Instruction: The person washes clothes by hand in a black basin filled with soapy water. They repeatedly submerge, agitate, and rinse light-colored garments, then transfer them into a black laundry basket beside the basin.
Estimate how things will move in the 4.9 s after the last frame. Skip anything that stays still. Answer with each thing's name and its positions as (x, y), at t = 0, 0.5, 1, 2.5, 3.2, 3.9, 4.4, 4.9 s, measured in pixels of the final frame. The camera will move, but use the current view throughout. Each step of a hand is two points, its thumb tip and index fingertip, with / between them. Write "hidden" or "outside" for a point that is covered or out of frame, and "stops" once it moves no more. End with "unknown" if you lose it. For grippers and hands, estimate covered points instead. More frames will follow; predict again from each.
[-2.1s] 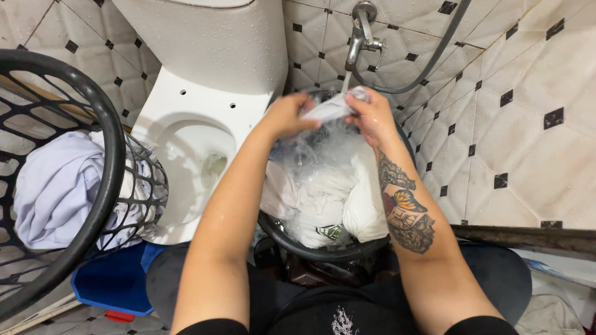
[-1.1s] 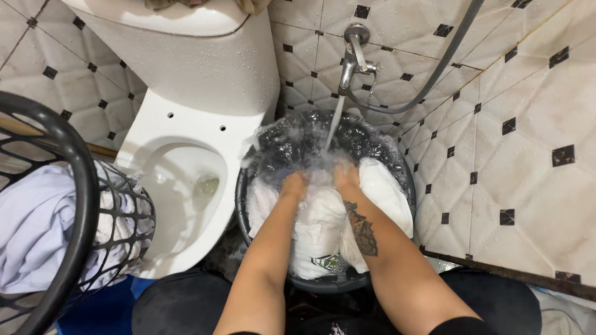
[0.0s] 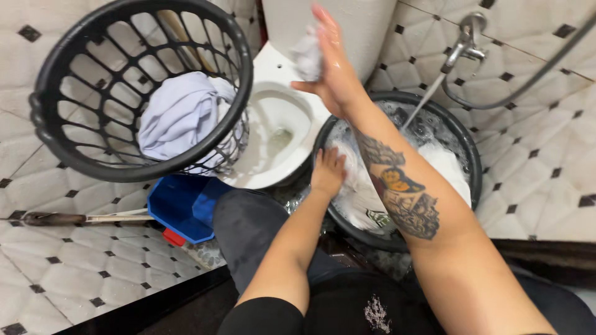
small pale grey cloth: (308, 54) (157, 164) (157, 164) hidden hidden hidden hidden hidden
lavender garment: hidden (332, 149) (373, 152) (385, 140) (355, 149) (414, 98) (336, 144) (362, 165)
pinkish-white garment: (345, 166) (329, 164) stops
left hand: (345, 169)/(341, 152) (352, 191)/(355, 184) (348, 174)/(344, 168) (374, 104)/(365, 92) (356, 176)/(353, 173) (372, 71)/(373, 66) (357, 166)/(359, 159) (379, 143)/(379, 134)
right hand: (323, 38)/(316, 27) (334, 127)/(330, 122) (391, 146)/(387, 148) (432, 145)/(446, 121) (364, 180)/(362, 161) (486, 65)/(513, 53) (361, 168)/(367, 158) (365, 148)/(367, 139)

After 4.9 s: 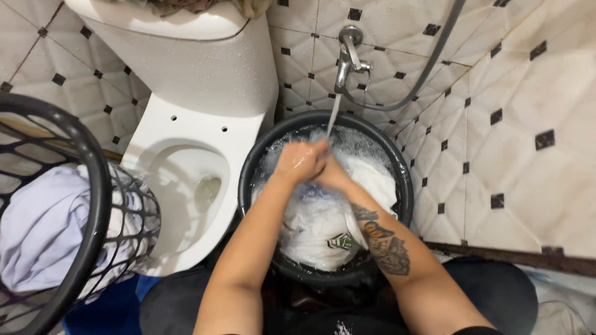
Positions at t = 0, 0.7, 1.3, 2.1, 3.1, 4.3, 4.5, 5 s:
lavender garment: (312, 189) (323, 136) (317, 163) (358, 159) (326, 164) (43, 222) stops
pinkish-white garment: (270, 207) (270, 207) (270, 207) (270, 207) hidden (277, 199) (311, 182) (334, 163)
left hand: (321, 164)/(318, 154) (311, 187)/(293, 167) (316, 193)/(291, 164) (350, 141)/(351, 124) (339, 152)/(345, 163) (65, 194)/outside (262, 186)/(255, 169) (319, 187)/(317, 169)
right hand: (310, 169)/(311, 159) (344, 97)/(337, 80) (310, 173)/(309, 166) (369, 144)/(337, 146) (313, 197)/(321, 198) (285, 194)/(282, 188) (340, 147)/(340, 142) (332, 185)/(330, 167)

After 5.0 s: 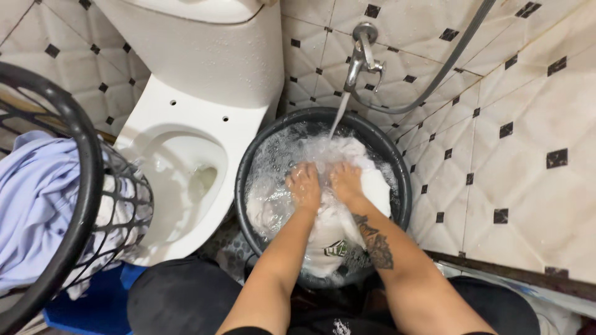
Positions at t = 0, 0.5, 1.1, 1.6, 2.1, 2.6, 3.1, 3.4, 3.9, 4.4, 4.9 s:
pinkish-white garment: (331, 158) (311, 174) (292, 122) (302, 168) (311, 170) (311, 129) (298, 177) (312, 167) (336, 110) (286, 172) (322, 144)
left hand: (315, 182)/(313, 164) (291, 180)/(286, 171) (290, 71)/(287, 51) (292, 167)/(291, 161) (308, 150)/(309, 140) (255, 137)/(253, 127) (303, 184)/(301, 180) (314, 158)/(315, 145) (260, 102)/(263, 72) (303, 182)/(296, 167) (333, 157)/(317, 116)
right hand: (327, 181)/(327, 163) (322, 188)/(325, 179) (335, 120)/(333, 118) (304, 164)/(306, 159) (310, 171)/(312, 164) (372, 111)/(362, 113) (309, 176)/(317, 162) (305, 170)/(306, 157) (410, 93)/(409, 63) (319, 188)/(321, 185) (321, 136)/(319, 137)

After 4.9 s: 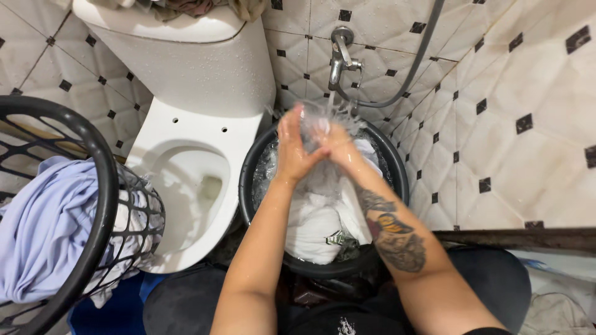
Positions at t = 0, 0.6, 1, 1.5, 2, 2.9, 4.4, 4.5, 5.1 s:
pinkish-white garment: (319, 144) (355, 146) (316, 139) (315, 151) (270, 173) (43, 243) stops
small off-white garment: hidden hidden hidden hidden hidden (335, 148) (308, 144) (314, 158) (314, 152)
left hand: (328, 154)/(310, 118) (344, 153)/(351, 114) (276, 132)/(293, 117) (321, 135)/(329, 134) (266, 139)/(274, 139) (295, 174)/(292, 160) (299, 127)/(293, 131) (310, 165)/(307, 155) (316, 156)/(316, 146)
right hand: (316, 135)/(315, 138) (369, 124)/(355, 129) (346, 125)/(318, 115) (306, 158)/(314, 160) (264, 190)/(273, 184) (372, 126)/(369, 124) (329, 165)/(327, 154) (316, 181)/(314, 171) (323, 138)/(313, 146)

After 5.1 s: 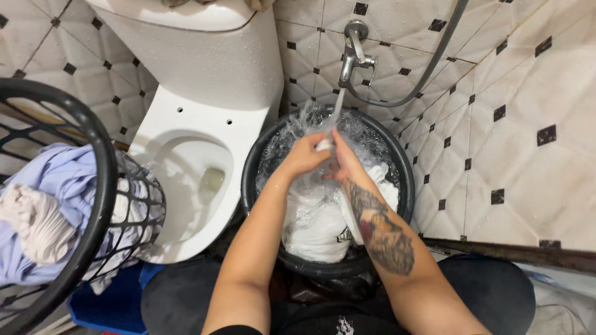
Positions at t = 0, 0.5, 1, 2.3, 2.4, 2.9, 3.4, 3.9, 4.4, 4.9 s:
small off-white garment: (325, 149) (317, 135) (361, 123) (77, 254) stops
white T-shirt with black print: (371, 172) hidden hidden (352, 145) (350, 157) (339, 165) (361, 138) (356, 160) (339, 169) (341, 156)
left hand: (327, 153)/(327, 143) (296, 128)/(295, 117) (370, 115)/(372, 111) (269, 142)/(270, 128) (326, 149)/(335, 141) (323, 183)/(317, 177) (289, 112)/(289, 124) (326, 173)/(320, 164) (328, 165)/(325, 153) (290, 165)/(291, 141)
right hand: (335, 136)/(323, 143) (340, 103)/(321, 114) (331, 150)/(332, 145) (336, 155)/(335, 154) (336, 178)/(333, 176) (330, 197)/(329, 194) (411, 113)/(419, 111) (340, 159)/(345, 152) (331, 183)/(330, 178) (391, 145)/(385, 137)

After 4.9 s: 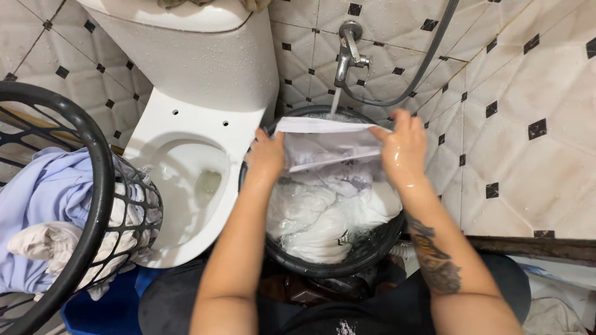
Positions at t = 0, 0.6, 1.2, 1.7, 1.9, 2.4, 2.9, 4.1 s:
white T-shirt with black print: (331, 151) (335, 171) (340, 110) (341, 122) (328, 175) (328, 167) (369, 99) (338, 148)
left hand: (281, 162)/(280, 138) (327, 168)/(329, 163) (255, 32)/(258, 15) (238, 33)/(225, 20) (308, 153)/(288, 150) (330, 190)/(320, 175) (357, 173)/(315, 131) (315, 115)/(318, 114)
right hand: (379, 138)/(373, 130) (324, 173)/(331, 169) (439, 27)/outside (437, 42)/(454, 4) (345, 161)/(345, 157) (319, 187)/(323, 183) (440, 31)/(420, 47) (388, 146)/(343, 139)

